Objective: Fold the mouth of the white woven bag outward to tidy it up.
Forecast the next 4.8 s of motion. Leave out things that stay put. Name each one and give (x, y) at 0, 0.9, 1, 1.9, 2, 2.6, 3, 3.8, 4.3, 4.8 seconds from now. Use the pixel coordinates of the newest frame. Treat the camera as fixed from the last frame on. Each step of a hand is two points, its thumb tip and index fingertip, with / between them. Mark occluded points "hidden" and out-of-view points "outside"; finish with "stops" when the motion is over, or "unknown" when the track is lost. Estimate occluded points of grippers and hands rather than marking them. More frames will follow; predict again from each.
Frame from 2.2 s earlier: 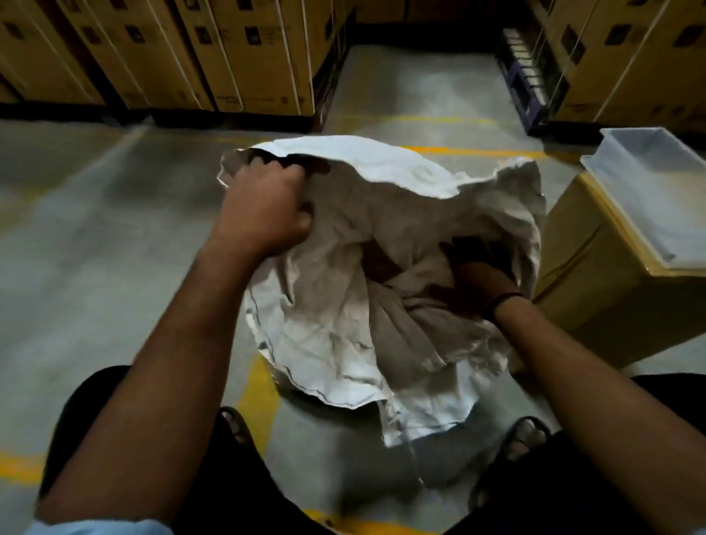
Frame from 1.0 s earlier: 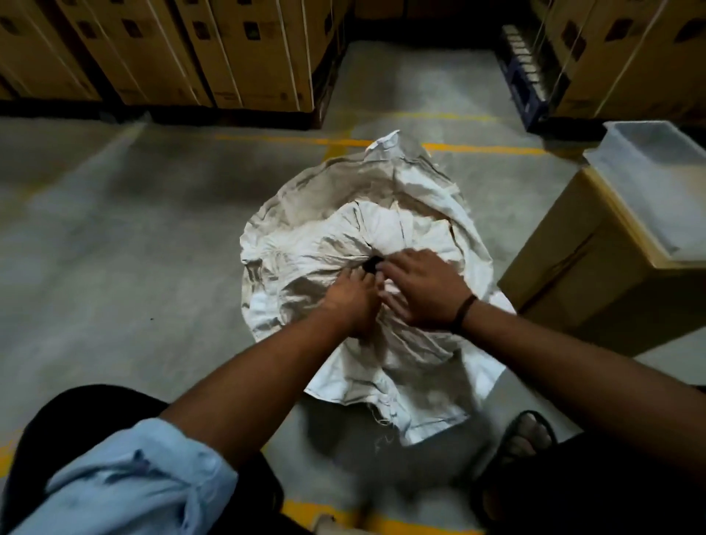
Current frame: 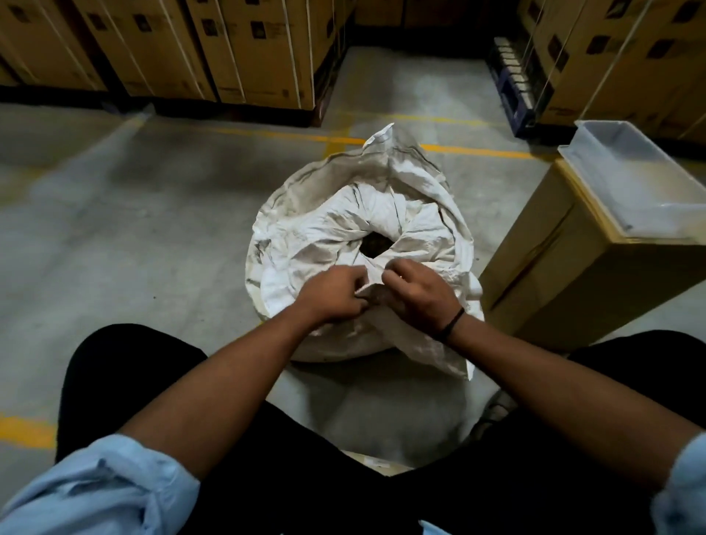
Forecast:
white woven bag: (364, 254) (356, 250) (356, 248) (359, 253) (359, 251) (356, 245) (361, 246) (360, 241) (361, 248) (351, 240)
left hand: (363, 306)/(359, 292) (337, 254)/(353, 245) (330, 241)/(345, 237) (353, 268)/(373, 244) (368, 275)/(380, 243) (336, 255)/(352, 239) (372, 283)/(371, 250) (382, 263)/(373, 240) (352, 259)/(354, 237) (334, 245)/(352, 220)
right hand: (383, 283)/(392, 283) (371, 303)/(364, 253) (386, 300)/(379, 255) (392, 274)/(396, 257) (400, 258)/(402, 254) (393, 297)/(383, 252) (378, 252)/(364, 228) (389, 253)/(382, 236) (402, 249)/(405, 226) (370, 238)/(361, 192)

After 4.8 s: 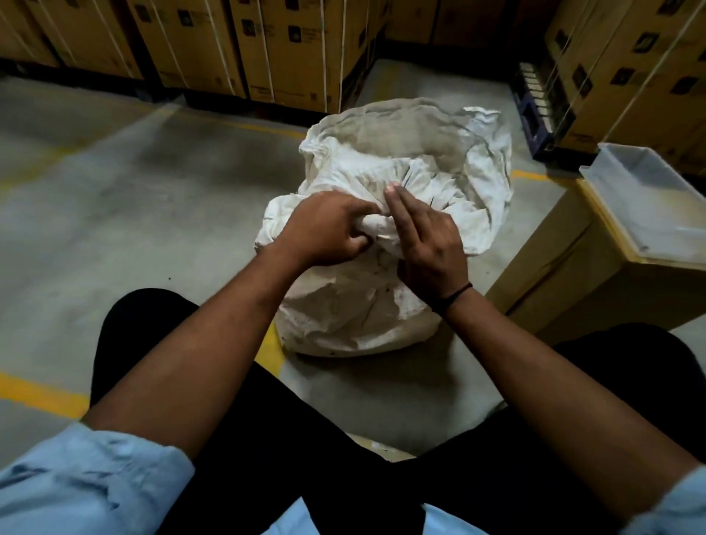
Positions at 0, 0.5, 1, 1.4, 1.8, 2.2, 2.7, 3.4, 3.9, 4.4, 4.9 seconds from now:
white woven bag: (381, 229) (390, 232) (383, 234) (383, 236) (380, 235) (387, 238) (395, 244) (400, 244) (370, 251) (379, 237) (378, 237)
left hand: (364, 233)/(382, 212) (374, 251)/(372, 234) (380, 262)/(387, 228) (355, 262)/(359, 235) (380, 256)/(384, 223) (390, 274)/(378, 241) (362, 269)/(389, 241) (389, 266)/(401, 230) (344, 266)/(381, 250) (337, 249)/(381, 211) (378, 262)/(384, 231)
right hand: (399, 230)/(397, 184) (432, 237)/(430, 211) (399, 261)/(385, 214) (418, 251)/(425, 234) (404, 245)/(392, 217) (453, 249)/(450, 227) (449, 266)/(448, 242) (417, 264)/(438, 172) (415, 283)/(424, 261) (434, 234)/(429, 210) (446, 234)/(426, 226)

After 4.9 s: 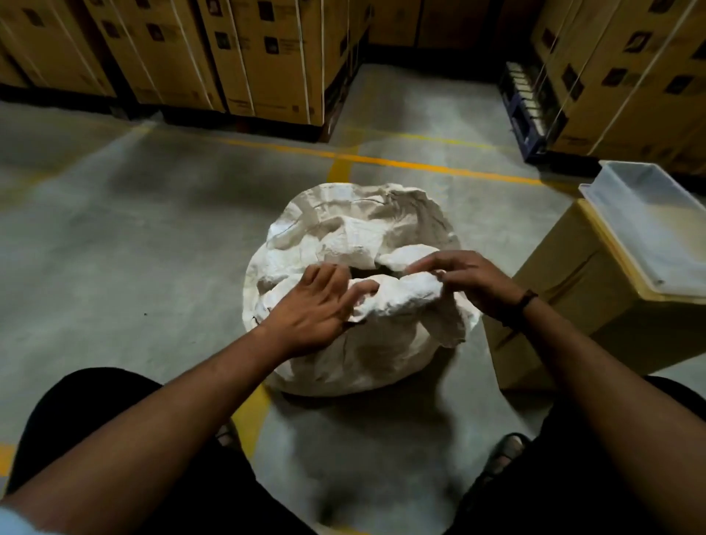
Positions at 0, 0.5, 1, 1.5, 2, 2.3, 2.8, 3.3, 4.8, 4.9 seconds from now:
white woven bag: (359, 287) (356, 293) (378, 287) (377, 296) (369, 299) (371, 303) (371, 304) (373, 308) (378, 289) (376, 283)
left hand: (360, 316)/(365, 279) (362, 335)/(373, 320) (363, 319)/(358, 298) (331, 253)/(338, 263) (299, 250)/(311, 245) (314, 234)/(331, 245) (290, 214)/(294, 230) (274, 289)/(242, 336) (310, 273)/(294, 277) (272, 263)/(281, 250)
right hand: (436, 284)/(413, 272) (441, 300)/(440, 305) (504, 270)/(486, 271) (488, 280)/(483, 285) (438, 221)/(464, 193) (408, 238)/(430, 222) (472, 216)/(455, 221) (486, 293)/(521, 321) (481, 290)/(453, 300) (498, 271)/(478, 266)

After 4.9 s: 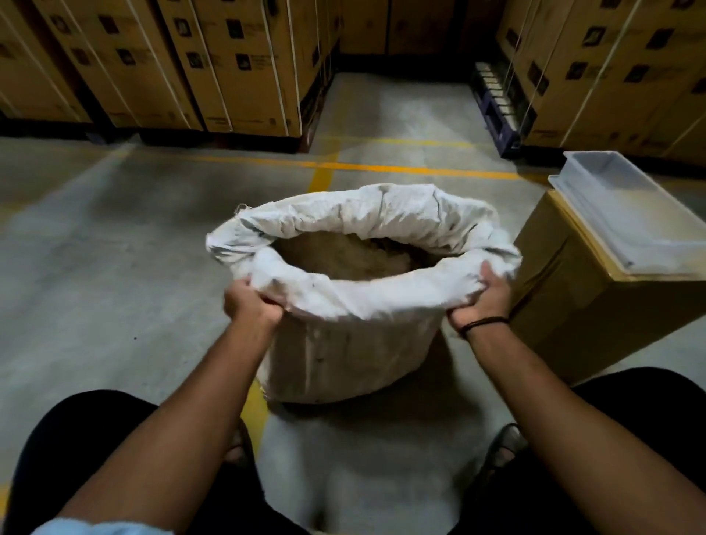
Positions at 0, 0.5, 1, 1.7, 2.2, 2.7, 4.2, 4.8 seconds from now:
white woven bag: (360, 287) (366, 279) (366, 286) (359, 300) (360, 298) (352, 302) (352, 299) (350, 291)
left hand: (255, 275)/(264, 262) (263, 239)/(206, 241) (291, 225)/(265, 210) (234, 209)/(238, 240) (261, 249)/(211, 265) (322, 287)/(249, 315) (290, 293)/(299, 298) (278, 281)/(298, 275)
right hand: (476, 265)/(456, 262) (466, 256)/(486, 260) (436, 238)/(480, 206) (448, 222)/(453, 238) (462, 259)/(505, 273) (437, 300)/(438, 327) (444, 277)/(420, 298) (435, 286)/(472, 304)

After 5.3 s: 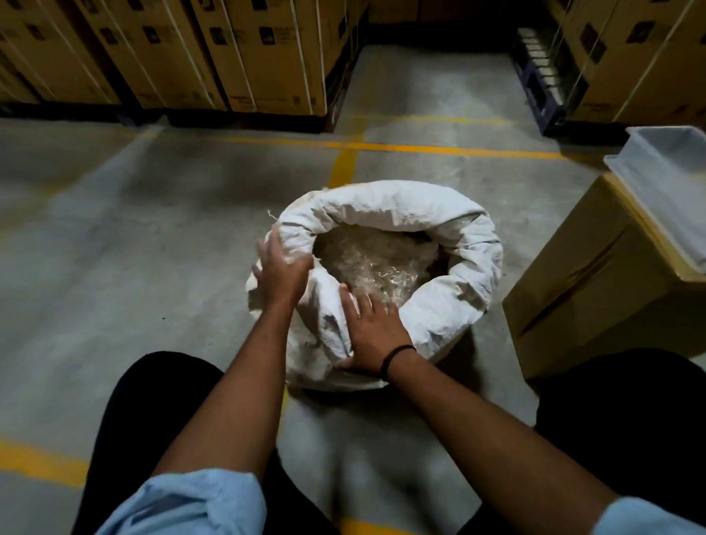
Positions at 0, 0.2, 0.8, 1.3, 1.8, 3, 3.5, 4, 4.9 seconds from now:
white woven bag: (373, 282) (379, 280) (374, 276) (375, 267) (369, 268) (371, 283) (364, 278) (364, 279) (372, 277)
left hand: (310, 256)/(278, 231) (299, 243)/(294, 239) (274, 236)/(295, 225) (274, 202)/(298, 191) (362, 230)/(321, 265) (367, 268)/(342, 327) (331, 319)/(340, 311) (276, 271)/(236, 289) (319, 209)/(300, 208)
right hand: (337, 363)/(347, 286) (352, 344)/(345, 284) (367, 336)/(363, 283) (362, 317)/(373, 257) (372, 287)/(384, 246) (445, 292)/(467, 324) (457, 298)/(445, 299) (466, 246)/(494, 221) (410, 199)/(415, 204)

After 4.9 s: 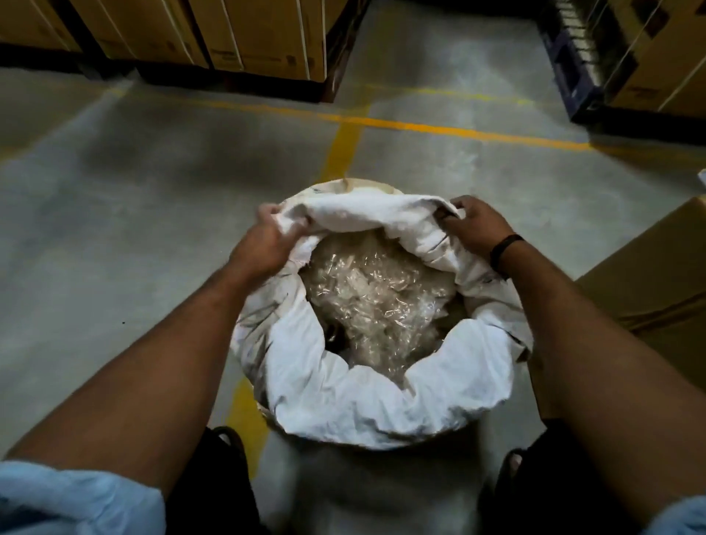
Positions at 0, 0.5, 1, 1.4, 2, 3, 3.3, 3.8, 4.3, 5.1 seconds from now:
white woven bag: (377, 313) (378, 322) (371, 327) (365, 327) (371, 317) (372, 303) (367, 297) (372, 324) (372, 348) (367, 278)
left hand: (311, 221)/(286, 214) (299, 193)/(296, 219) (275, 267)/(210, 275) (309, 348)/(247, 312) (257, 276)/(244, 280) (300, 267)/(291, 205) (298, 294)/(292, 213) (368, 367)/(344, 358) (341, 341)/(328, 342) (355, 210)/(349, 181)
right hand: (434, 211)/(439, 217) (456, 217)/(465, 211) (489, 273)/(545, 244) (487, 334)/(493, 336) (519, 294)/(514, 297) (422, 257)/(425, 218) (427, 256)/(435, 221) (390, 353)/(403, 348) (412, 360)/(423, 344) (376, 209)/(390, 201)

